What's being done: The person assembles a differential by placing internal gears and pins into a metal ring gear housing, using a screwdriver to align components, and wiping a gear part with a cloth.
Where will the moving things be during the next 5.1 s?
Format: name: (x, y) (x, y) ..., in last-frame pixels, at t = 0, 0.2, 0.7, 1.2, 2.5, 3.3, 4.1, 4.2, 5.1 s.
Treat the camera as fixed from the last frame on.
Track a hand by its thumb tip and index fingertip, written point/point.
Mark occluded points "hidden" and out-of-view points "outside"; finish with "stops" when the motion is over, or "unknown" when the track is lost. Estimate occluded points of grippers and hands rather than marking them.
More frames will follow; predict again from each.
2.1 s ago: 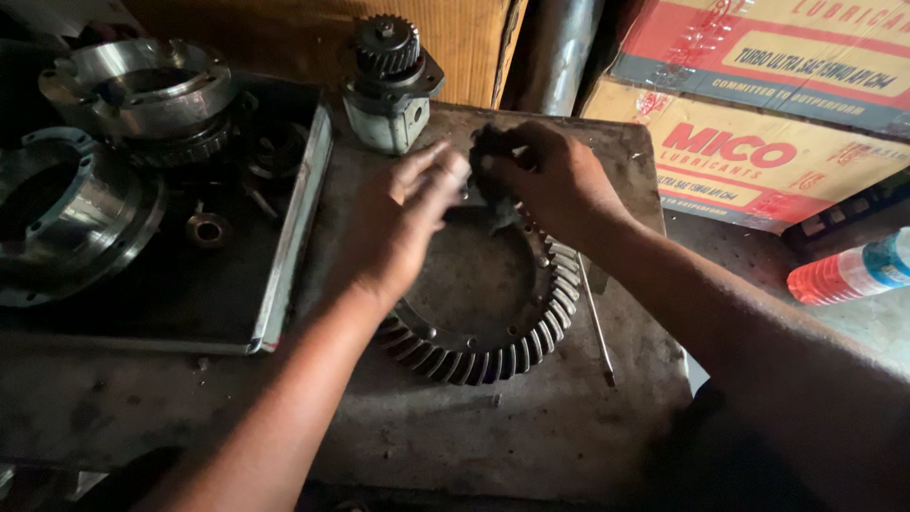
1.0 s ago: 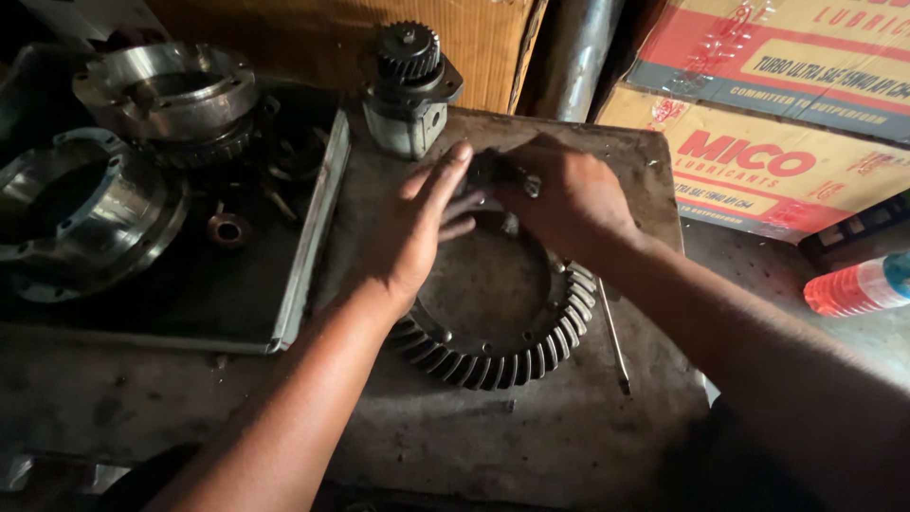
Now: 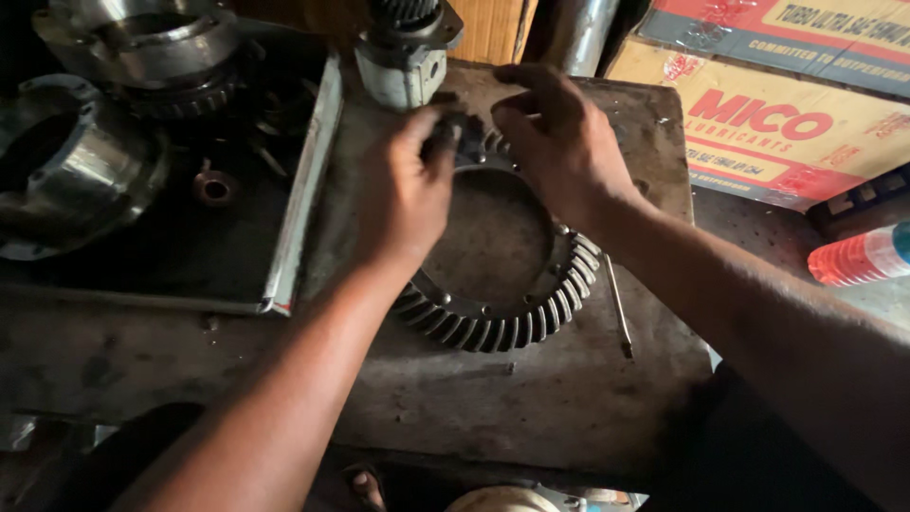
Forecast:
dark cleaning rag: (452, 139) (445, 149) (423, 167) (422, 181) (414, 249) (476, 157) (517, 145) (536, 141) (505, 135)
left hand: (453, 130)/(454, 107) (420, 119)/(437, 138) (410, 132)/(379, 157) (406, 151)/(383, 167) (414, 173)/(400, 148) (411, 179)/(401, 159) (432, 183)/(400, 159) (433, 190)/(404, 167) (436, 71)/outside
right hand: (508, 114)/(510, 76) (463, 183)/(457, 114) (418, 185)/(419, 156) (423, 208)/(412, 187) (408, 261)/(421, 244) (496, 177)/(464, 149) (523, 166)/(532, 137) (528, 163)/(550, 137) (518, 153)/(510, 131)

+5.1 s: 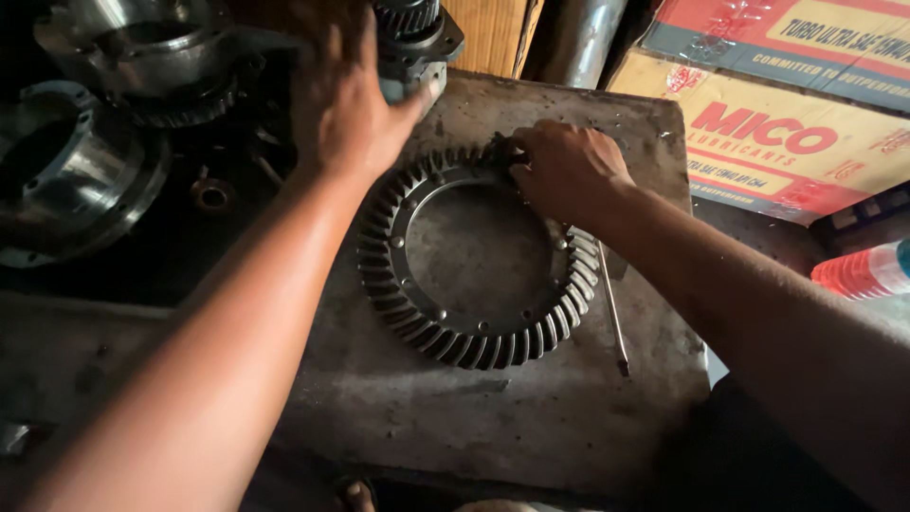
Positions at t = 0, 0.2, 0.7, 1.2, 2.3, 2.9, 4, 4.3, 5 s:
dark cleaning rag: (505, 154) (503, 150) (508, 148) (503, 149) (497, 152) (486, 152) (473, 156) (510, 174) (478, 175)
left hand: (435, 90)/(362, 3) (435, 116)/(359, 27) (434, 76)/outside (418, 83)/(339, 9) (12, 350)/outside (208, 277)/(129, 202) (442, 186)/(424, 148) (439, 190)/(417, 165) (434, 194)/(418, 158)
right hand: (517, 172)/(510, 150) (514, 169)/(515, 145) (504, 168)/(501, 147) (503, 169)/(499, 147) (496, 176)/(489, 147) (485, 172)/(503, 150) (495, 176)/(488, 142) (520, 187)/(512, 172) (489, 180)/(491, 172)

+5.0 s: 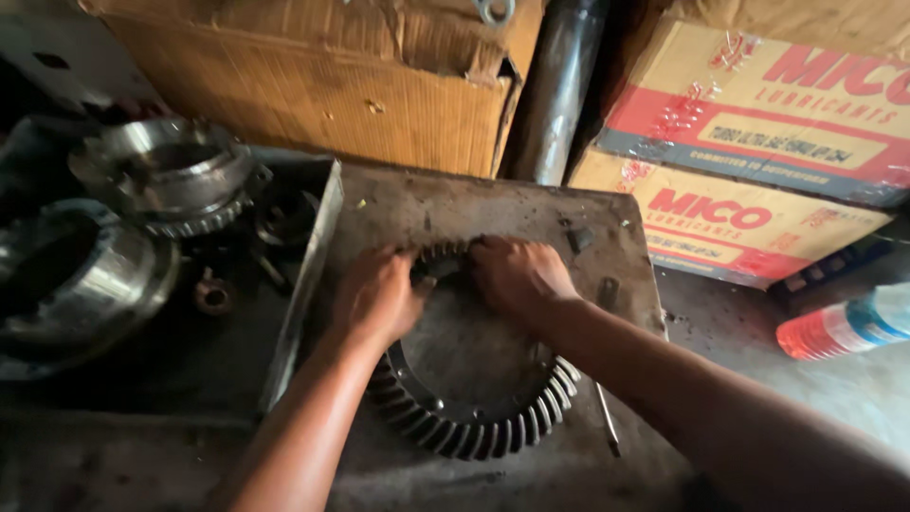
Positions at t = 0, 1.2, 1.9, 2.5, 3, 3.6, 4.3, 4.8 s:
dark cleaning rag: (472, 263) (418, 276) (421, 323) (408, 283) (413, 313) (432, 360) (458, 373) (544, 292)
left hand: (433, 281)/(418, 250) (402, 275)/(389, 268) (402, 267)/(392, 249) (396, 271)/(391, 264) (404, 276)/(392, 256) (403, 279)/(394, 251) (402, 279)/(393, 248) (402, 282)/(387, 273)
right hand: (482, 267)/(483, 260) (423, 288)/(426, 271) (420, 315)/(425, 306) (409, 303)/(415, 285) (404, 329)/(408, 302) (437, 377)/(432, 364) (469, 388)/(450, 370) (537, 302)/(527, 284)

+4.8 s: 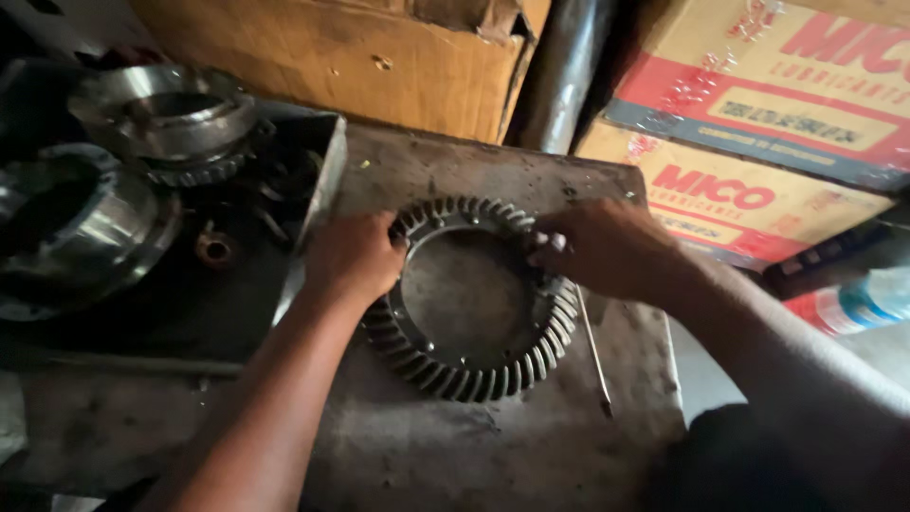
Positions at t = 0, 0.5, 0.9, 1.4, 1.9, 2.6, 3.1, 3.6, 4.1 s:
dark cleaning rag: (546, 256) (471, 345) (555, 250) (535, 261) (584, 172) (566, 189) (560, 196) (554, 198) (540, 209)
left hand: (402, 241)/(387, 232) (410, 247)/(385, 227) (421, 249)/(395, 238) (438, 232)/(399, 204) (515, 282)/(505, 277) (548, 288)/(532, 275) (553, 293)/(537, 285) (548, 258)/(535, 261) (534, 261)/(522, 248)
right hand: (539, 265)/(528, 247) (514, 359)/(484, 338) (554, 263)/(550, 238) (544, 280)/(556, 254) (583, 186)/(596, 172) (562, 199)/(567, 183) (558, 207)/(571, 195) (553, 211)/(569, 199) (515, 239)/(551, 212)

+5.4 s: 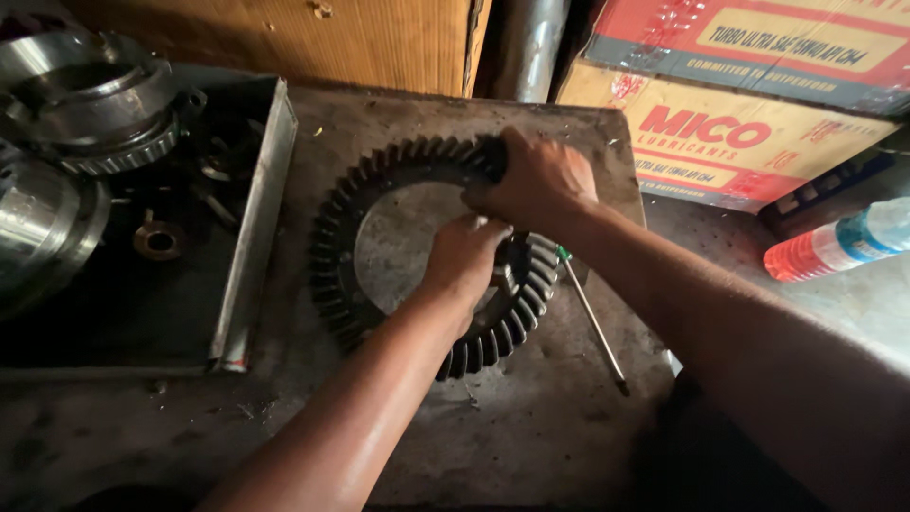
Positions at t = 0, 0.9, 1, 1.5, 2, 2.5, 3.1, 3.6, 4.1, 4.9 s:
dark cleaning rag: (495, 154) (541, 100) (542, 102) (503, 119) (472, 177) (509, 116) (455, 150) (405, 156) (457, 129) (451, 176)
small metal bolt: (503, 270) (438, 291) (441, 286) stops
left hand: (509, 219)/(520, 222) (424, 282)/(429, 270) (426, 281)/(431, 266) (432, 230)/(410, 217) (416, 213)/(392, 167) (415, 213)/(390, 165) (472, 156)/(432, 91) (399, 136)/(405, 147) (413, 128)/(407, 123) (402, 197)/(399, 162)
right hand: (471, 199)/(508, 158) (541, 66)/(558, 85) (539, 61)/(558, 79) (492, 107)/(518, 116) (482, 201)/(485, 176) (492, 151)/(513, 121) (464, 146)/(450, 136) (407, 157)/(396, 96) (453, 137)/(447, 111) (464, 181)/(453, 169)

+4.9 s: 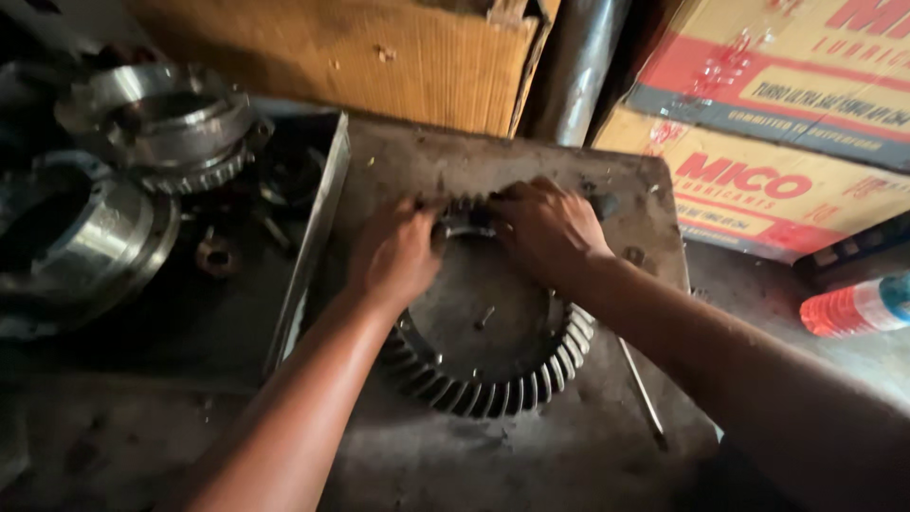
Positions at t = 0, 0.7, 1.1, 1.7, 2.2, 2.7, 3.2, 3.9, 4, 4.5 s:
dark cleaning rag: (491, 213) (485, 194) (487, 198) (482, 215) (492, 202) (485, 198) (484, 165) (454, 205) (454, 206) (446, 206)
left hand: (442, 231)/(441, 197) (441, 229)/(437, 206) (443, 228)/(442, 198) (443, 232)/(439, 204) (438, 232)/(443, 196) (441, 230)/(442, 199) (444, 232)/(442, 200) (433, 237)/(436, 216) (433, 234)/(437, 214) (428, 233)/(435, 209)
right hand: (503, 219)/(492, 206) (490, 192)/(496, 176) (485, 202)/(497, 193) (485, 202)/(495, 195) (484, 200)/(486, 193) (484, 193)/(490, 191) (472, 177)/(468, 177) (447, 241)/(449, 206) (442, 239)/(445, 206) (426, 223)/(437, 195)

